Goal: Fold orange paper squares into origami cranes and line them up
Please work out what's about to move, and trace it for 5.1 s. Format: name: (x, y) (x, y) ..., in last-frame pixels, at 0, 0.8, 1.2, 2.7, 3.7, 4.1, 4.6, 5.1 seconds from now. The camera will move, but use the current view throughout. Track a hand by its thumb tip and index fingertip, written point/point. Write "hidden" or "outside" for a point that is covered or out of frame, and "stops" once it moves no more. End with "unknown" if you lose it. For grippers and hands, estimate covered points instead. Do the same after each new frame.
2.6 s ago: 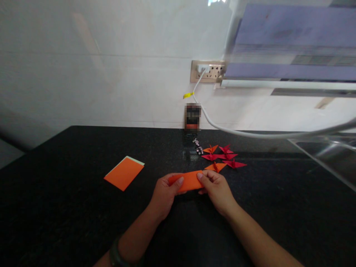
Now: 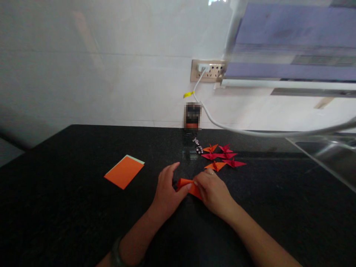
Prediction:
orange origami paper: (191, 188) (190, 190) (187, 180) (185, 180) (188, 186) (190, 193) (186, 186) (186, 186)
left hand: (187, 184)/(181, 166) (187, 184)/(189, 189) (177, 174)/(179, 176) (189, 181)/(188, 171) (189, 182)/(193, 184) (189, 187)/(192, 193) (185, 181)/(189, 184) (184, 180)/(188, 184)
right hand: (198, 182)/(196, 188) (195, 185)/(193, 189) (204, 173)/(203, 176) (190, 182)/(194, 191) (194, 177)/(194, 183) (193, 184)/(191, 189) (190, 185)/(193, 184) (190, 185)/(195, 191)

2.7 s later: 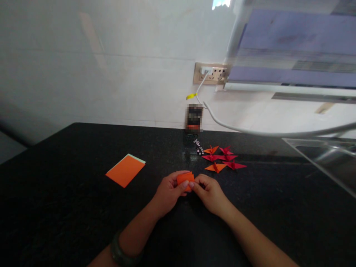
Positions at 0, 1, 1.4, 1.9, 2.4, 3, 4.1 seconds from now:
orange origami paper: (185, 180) (188, 187) (190, 193) (187, 187) (186, 186) (186, 187) (193, 193)
left hand: (189, 181)/(189, 172) (189, 182)/(193, 185) (190, 187)/(192, 194) (185, 181)/(189, 185) (184, 180)/(189, 184) (185, 180)/(189, 184) (191, 188)/(193, 195)
right hand: (191, 182)/(194, 191) (194, 178)/(194, 184) (193, 185)/(192, 190) (191, 185)/(193, 185) (191, 186)/(196, 191) (192, 182)/(191, 189) (196, 180)/(196, 186)

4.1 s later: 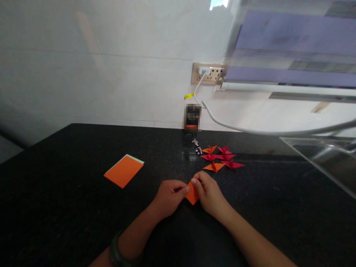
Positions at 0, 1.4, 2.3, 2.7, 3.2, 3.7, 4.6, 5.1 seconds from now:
orange origami paper: (192, 193) (193, 182) (187, 189) (187, 187) (181, 190) (181, 191) (179, 190) (178, 191)
left hand: (189, 187)/(192, 195) (186, 178)/(189, 184) (186, 183)/(188, 180) (185, 180)/(188, 182) (183, 180)/(184, 182) (184, 182)/(185, 180) (182, 181)/(183, 184) (181, 181)/(182, 182)
right hand: (194, 179)/(194, 185) (196, 173)/(197, 183) (191, 182)/(189, 185) (194, 179)/(190, 172) (195, 189)/(184, 186) (193, 183)/(184, 179) (193, 189)/(182, 186) (192, 192)/(181, 190)

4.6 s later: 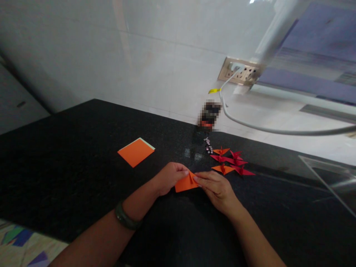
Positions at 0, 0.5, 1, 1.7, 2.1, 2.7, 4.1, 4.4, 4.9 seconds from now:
orange origami paper: (187, 182) (186, 182) (187, 183) (186, 184) (187, 184) (189, 189) (198, 173) (199, 170) (203, 175)
left hand: (191, 174)/(191, 176) (190, 173)/(191, 175) (192, 174)/(190, 175) (196, 178)/(193, 179) (196, 178)/(193, 180) (197, 180)/(193, 181) (193, 168)/(190, 165) (196, 171)/(195, 177) (199, 176)/(198, 177)
right hand: (201, 184)/(191, 179) (199, 187)/(189, 182) (198, 183)/(194, 177) (195, 181)/(198, 189) (194, 183)/(197, 190) (196, 182)/(195, 187) (210, 170)/(205, 169) (195, 188)/(189, 179) (204, 171)/(204, 171)

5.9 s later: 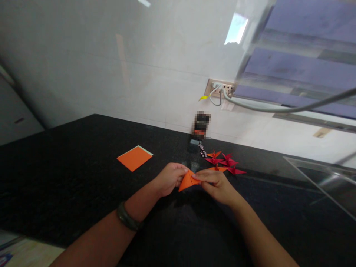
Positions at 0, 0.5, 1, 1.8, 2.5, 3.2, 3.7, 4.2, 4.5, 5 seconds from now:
left hand: (190, 172)/(191, 174) (194, 172)/(190, 175) (192, 171)/(190, 172) (190, 171)/(188, 172) (189, 168)/(187, 169) (188, 168)/(187, 169) (188, 167)/(187, 168) (192, 168)/(189, 169) stops
right hand: (201, 181)/(190, 178) (202, 183)/(190, 180) (191, 177)/(195, 182) (193, 176)/(193, 177) (198, 179)/(191, 173) (198, 175)/(197, 173) (200, 172)/(200, 167) (190, 175)/(192, 177) (189, 176)/(192, 179) (191, 175)/(194, 176)

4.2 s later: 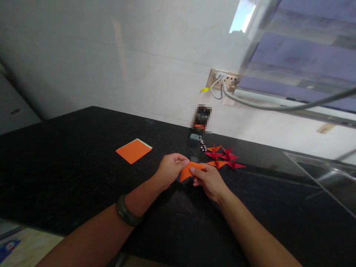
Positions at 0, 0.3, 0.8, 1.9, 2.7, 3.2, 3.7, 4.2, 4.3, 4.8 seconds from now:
orange origami paper: (190, 170) (189, 171) (191, 169) (188, 166) (192, 166) (191, 166) (192, 164) (201, 171) (201, 170) (198, 175)
left hand: (191, 161)/(188, 162) (194, 162)/(189, 165) (192, 162)/(189, 164) (188, 159)/(186, 161) (189, 162)/(189, 166) (189, 163)/(188, 166) (187, 160)/(188, 162) (196, 168)/(194, 172) (194, 163)/(193, 173) (196, 168)/(193, 176)
right hand: (190, 168)/(191, 171) (189, 169)/(192, 172) (191, 168)/(193, 170) (202, 163)/(201, 166) (201, 161)/(197, 164) (192, 171)/(193, 168) (195, 167)/(194, 165) (195, 170)/(197, 168) (195, 170)/(197, 169) (198, 175)/(193, 172)

